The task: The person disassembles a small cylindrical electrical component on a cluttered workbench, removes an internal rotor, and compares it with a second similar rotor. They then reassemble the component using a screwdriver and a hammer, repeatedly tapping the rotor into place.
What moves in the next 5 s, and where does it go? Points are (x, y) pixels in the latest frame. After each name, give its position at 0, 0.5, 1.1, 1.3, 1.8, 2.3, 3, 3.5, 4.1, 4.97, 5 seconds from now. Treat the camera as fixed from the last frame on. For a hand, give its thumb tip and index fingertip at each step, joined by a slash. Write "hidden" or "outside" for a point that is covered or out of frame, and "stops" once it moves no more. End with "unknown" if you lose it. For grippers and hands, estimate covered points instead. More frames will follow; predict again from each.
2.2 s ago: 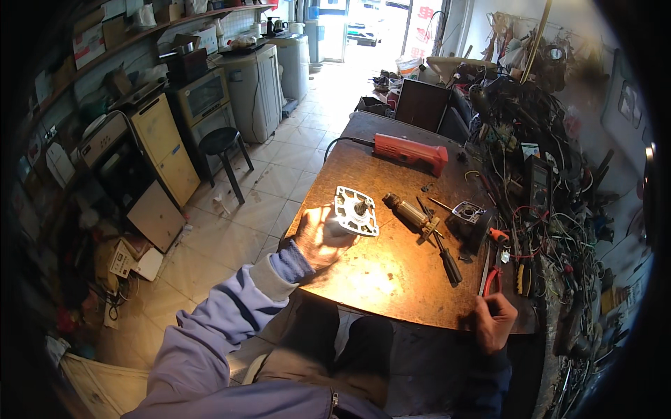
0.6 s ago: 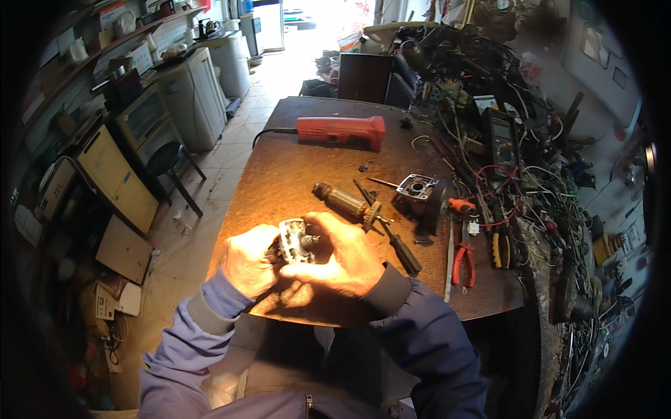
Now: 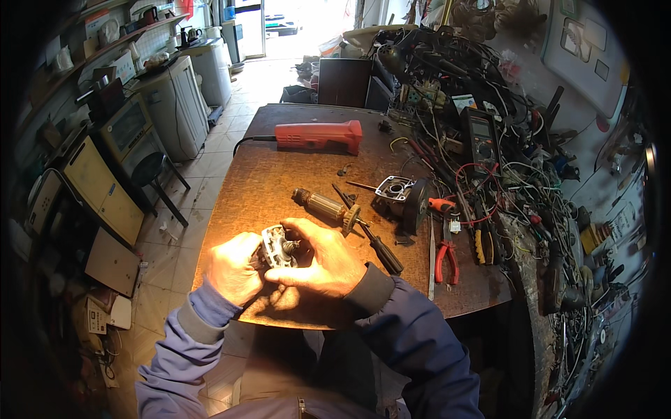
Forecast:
motor rotor with silver end plate: (262, 252) (264, 252) (270, 254) (269, 255) (276, 254) (273, 255) (277, 252) (285, 242) (284, 250) (283, 246) (282, 244)
left hand: (284, 262)/(276, 241) (287, 261)/(273, 247) (278, 258)/(269, 249) (274, 258)/(269, 250) (275, 256)/(268, 248) (280, 258)/(269, 249) (270, 252)/(267, 242) (265, 250)/(260, 229) (275, 260)/(276, 243) (256, 255)/(255, 228) (256, 255)/(258, 228)
right hand: (274, 276)/(283, 226) (275, 276)/(282, 228) (405, 208)/(430, 193) (409, 207)/(429, 196) (407, 210)/(430, 191) (407, 215)/(431, 194) (304, 274)/(311, 195) (306, 254)/(307, 219) (288, 267)/(296, 225) (309, 251)/(308, 239) (308, 250)/(306, 241)

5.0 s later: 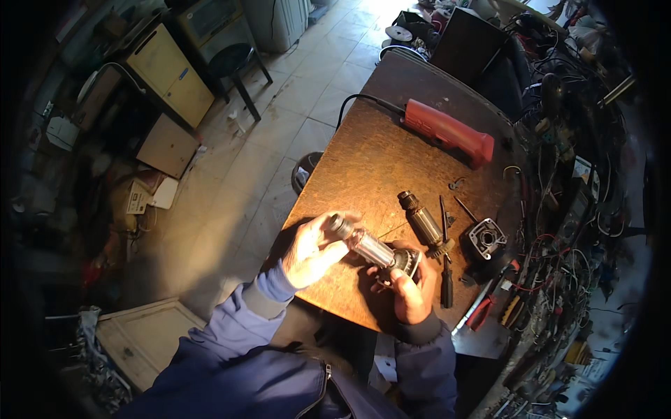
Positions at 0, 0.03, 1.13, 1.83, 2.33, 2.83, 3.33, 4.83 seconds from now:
motor rotor with silver end plate: (371, 249) (372, 248) (317, 254) (463, 357) (485, 397) (480, 389) (504, 410) outside
left hand: (342, 249)/(350, 216) (343, 252)/(353, 219) (346, 230)/(358, 227) (446, 362)/(446, 349) outside/(452, 405) (456, 396)/(455, 385) (500, 415)/(514, 406) outside
right hand: (394, 273)/(394, 245) (394, 273)/(392, 247) (358, 330)/(363, 297) (508, 343)/(498, 341) (515, 391)/(512, 392) (518, 385)/(507, 383) (513, 406)/(505, 406) outside

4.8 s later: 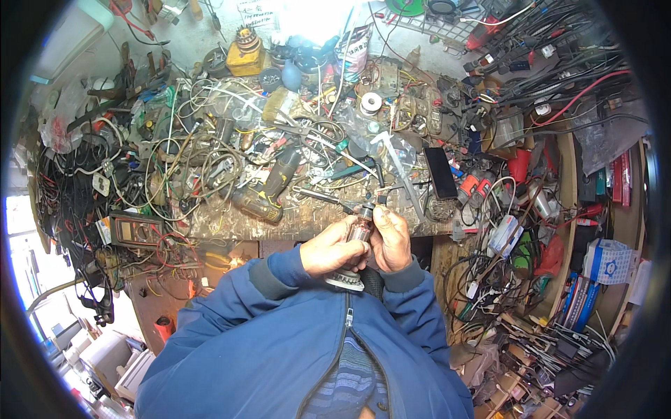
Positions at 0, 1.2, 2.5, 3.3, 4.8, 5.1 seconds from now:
motor rotor with silver end plate: (356, 241) (243, 272) (303, 277) (296, 286) (297, 276) (295, 278)
wire brush with steel tube handle: (326, 198) (321, 196) (374, 217) (370, 236) (375, 208) (373, 211)
left hand: (366, 248)/(374, 232) (228, 256)/(240, 247) (317, 274)/(323, 255) (311, 278)/(325, 262) (314, 277)/(311, 257) (314, 280)/(313, 266)
right hand: (381, 209)/(361, 209) (336, 208)/(341, 198) (353, 227)/(359, 211) (342, 249)/(346, 234) (352, 213)/(354, 201) (346, 223)/(350, 207)

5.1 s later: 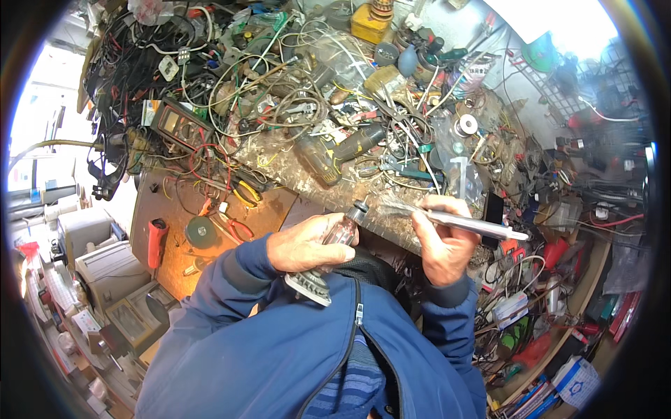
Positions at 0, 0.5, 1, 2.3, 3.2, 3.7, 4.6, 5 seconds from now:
motor rotor with silver end plate: (333, 246) (333, 252) (332, 251) (345, 253) (347, 255) (346, 252) (318, 231) (310, 215)
wire brush with steel tube handle: (450, 220) (437, 222) (440, 220) (441, 238) (446, 227) (443, 230) (420, 203) (416, 192)
left hand: (353, 257)/(355, 244) (348, 246)/(360, 237) (352, 253)/(355, 246) (365, 248)/(366, 243) (367, 253)/(364, 245) (372, 251)/(374, 237) (340, 224)/(336, 231) (323, 201)/(327, 214)
right hand: (413, 219)/(426, 206) (402, 223)/(413, 210) (406, 222)/(417, 212) (387, 226)/(394, 217) (388, 226)/(394, 218) (385, 229)/(390, 221) (356, 206)/(362, 198) (354, 185)/(362, 178)

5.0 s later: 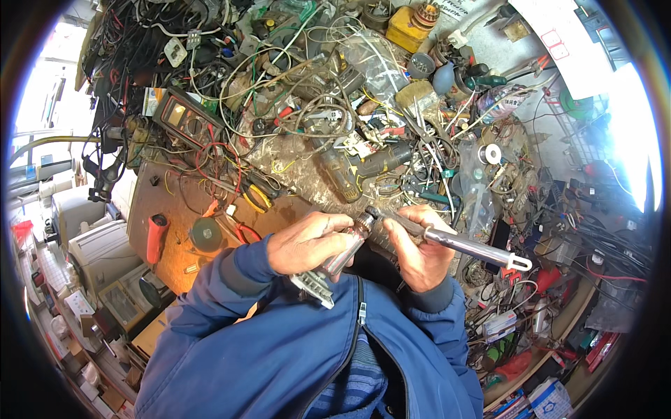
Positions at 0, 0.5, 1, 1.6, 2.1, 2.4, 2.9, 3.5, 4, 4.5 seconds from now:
wire brush with steel tube handle: (448, 240) (442, 250) (414, 275) (408, 278) (410, 279) (397, 287) (397, 293) (410, 305) (426, 276) (399, 287)
left hand: (357, 242)/(356, 250) (357, 244)/(356, 239) (355, 254)/(352, 242) (351, 252)/(348, 249) (351, 256)/(348, 248) (347, 252)/(349, 253) (353, 262)/(358, 249) (349, 255)/(356, 246) (344, 247)/(359, 238) (350, 253)/(357, 235)
right hand: (388, 224)/(397, 218) (388, 221)/(400, 212) (368, 239)/(381, 228) (378, 231)/(391, 222) (380, 232)/(394, 225) (370, 241)/(380, 234) (371, 245)/(381, 239) (367, 263)/(380, 255) (390, 242)/(406, 230) (367, 249)/(380, 241)

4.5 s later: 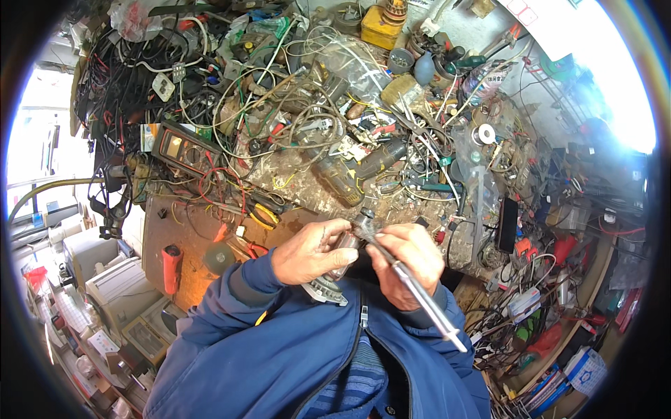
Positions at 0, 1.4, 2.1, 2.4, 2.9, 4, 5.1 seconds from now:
motor rotor with silver end plate: (342, 255) (350, 246) (321, 231) (292, 227) (272, 249) (306, 224) (413, 283)
wire brush with steel tube handle: (408, 279) (393, 283) (418, 197) (420, 175) stops
wide paintbrush with pale bristles: (407, 102) (407, 102) (407, 102) (407, 102) (410, 106) (328, 224) (493, 291)
left hand: (358, 254)/(363, 236) (362, 253)/(362, 231) (336, 239)/(337, 225) (301, 227)/(309, 215) (278, 250)/(286, 233) (316, 216)/(328, 200) (435, 275)/(445, 255)
right hand: (373, 247)/(383, 237) (376, 242)/(380, 234) (409, 210)/(418, 207) (433, 175)/(443, 173) (431, 126)/(443, 120) (405, 259)/(389, 241) (455, 279)/(460, 263)

